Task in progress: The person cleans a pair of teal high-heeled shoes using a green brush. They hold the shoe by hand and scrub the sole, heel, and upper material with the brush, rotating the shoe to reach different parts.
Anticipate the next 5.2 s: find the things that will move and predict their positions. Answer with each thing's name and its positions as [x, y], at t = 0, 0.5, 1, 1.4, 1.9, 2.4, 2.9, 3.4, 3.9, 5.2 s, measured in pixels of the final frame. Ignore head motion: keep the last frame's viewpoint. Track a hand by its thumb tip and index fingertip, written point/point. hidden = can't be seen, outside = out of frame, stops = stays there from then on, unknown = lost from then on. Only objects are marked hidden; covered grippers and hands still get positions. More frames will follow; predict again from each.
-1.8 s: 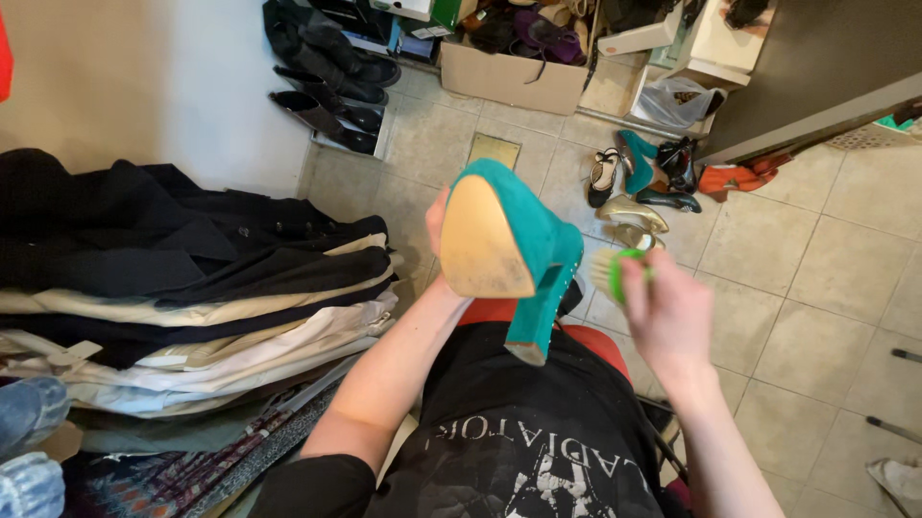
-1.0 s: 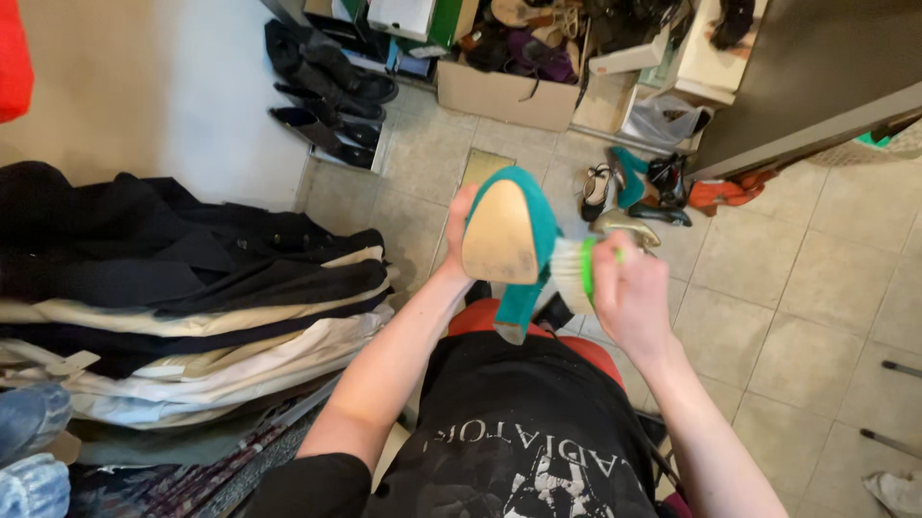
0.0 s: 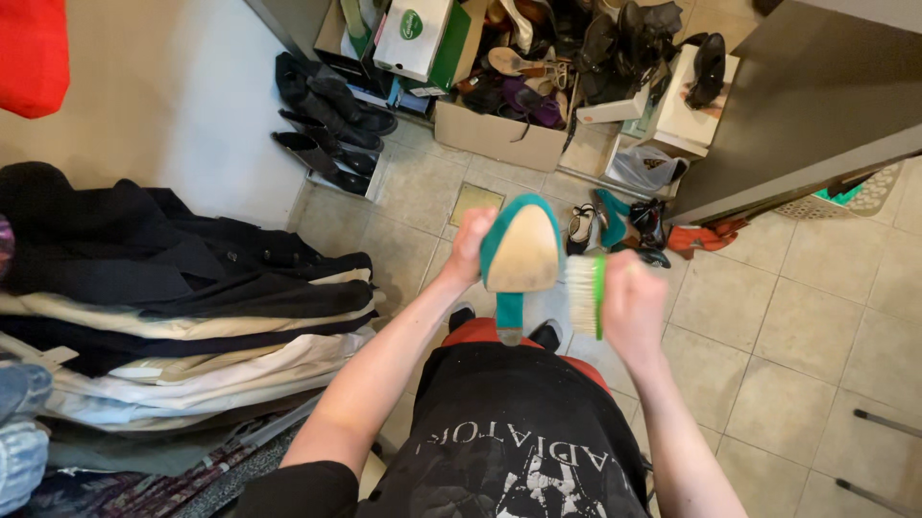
teal high-heeled shoe: [520, 256] [562, 255] [607, 244] [612, 245] [586, 211] [531, 146] [452, 37] outside [502, 76] [493, 192]
green scrub brush: [591, 295] [641, 305] [692, 283] [691, 268] [658, 263] [583, 186] [593, 271] [585, 282] [578, 293] [672, 243]
left hand: [500, 222]/[494, 250] [554, 228]/[519, 259] [633, 278]/[597, 275] [647, 278]/[614, 285] [595, 221]/[569, 241] [547, 159]/[521, 182] [435, 36]/[423, 66] outside/[461, 10] [519, 119]/[476, 113] [511, 240]/[490, 243]
right hand: [620, 267]/[608, 294] [671, 278]/[656, 304] [728, 277]/[713, 294] [711, 267]/[706, 279] [669, 245]/[667, 267] [596, 183]/[601, 201] [623, 243]/[611, 277] [617, 307]/[617, 322] [611, 261]/[599, 288] [698, 222]/[704, 248]

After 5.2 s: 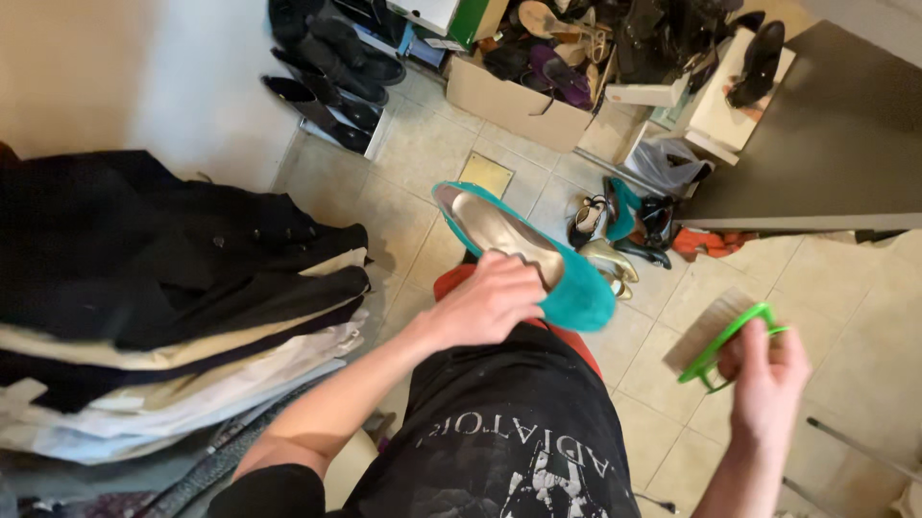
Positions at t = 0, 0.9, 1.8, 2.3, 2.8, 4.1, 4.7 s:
teal high-heeled shoe: [533, 259] [548, 442] [526, 384] [560, 381] [448, 387] [604, 421] [608, 458]
green scrub brush: [720, 341] [705, 433] [688, 428] [683, 421] [680, 416] [689, 411] [688, 420]
left hand: [546, 319]/[523, 320] [478, 446]/[497, 445] [462, 359]/[477, 356] [542, 366]/[592, 354] [392, 426]/[462, 366] [539, 374]/[534, 390] [553, 433]/[558, 438]
right hand: [756, 326]/[756, 357] [724, 415]/[736, 444] [706, 408]/[719, 435] [700, 404]/[705, 422] [695, 399]/[701, 419] [708, 389]/[712, 414] [705, 398]/[713, 421]

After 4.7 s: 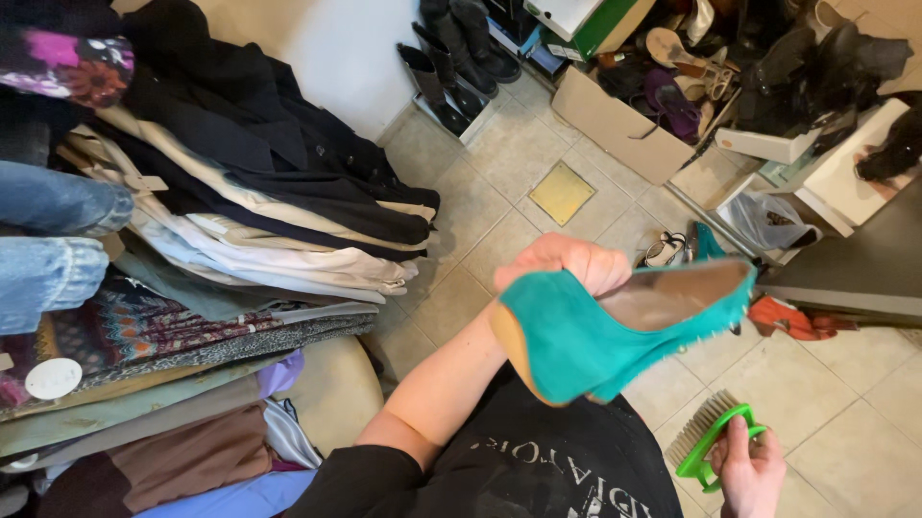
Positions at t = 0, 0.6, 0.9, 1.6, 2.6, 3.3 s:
teal high-heeled shoe: [612, 328] [649, 347] [656, 343] [660, 308] [725, 407] [705, 258]
green scrub brush: [712, 440] [713, 442] [716, 443] [728, 432] hidden [877, 342]
left hand: [565, 282]/[568, 307] [612, 385]/[602, 388] [628, 391]/[607, 389] [680, 411]/[642, 397] [669, 410]/[692, 441] [654, 367]/[626, 383]
right hand: [739, 423]/[741, 449] [737, 431]/[745, 460] [738, 431]/[749, 462] [743, 426]/[749, 452] [774, 424]/[787, 404] [911, 353]/[892, 384]

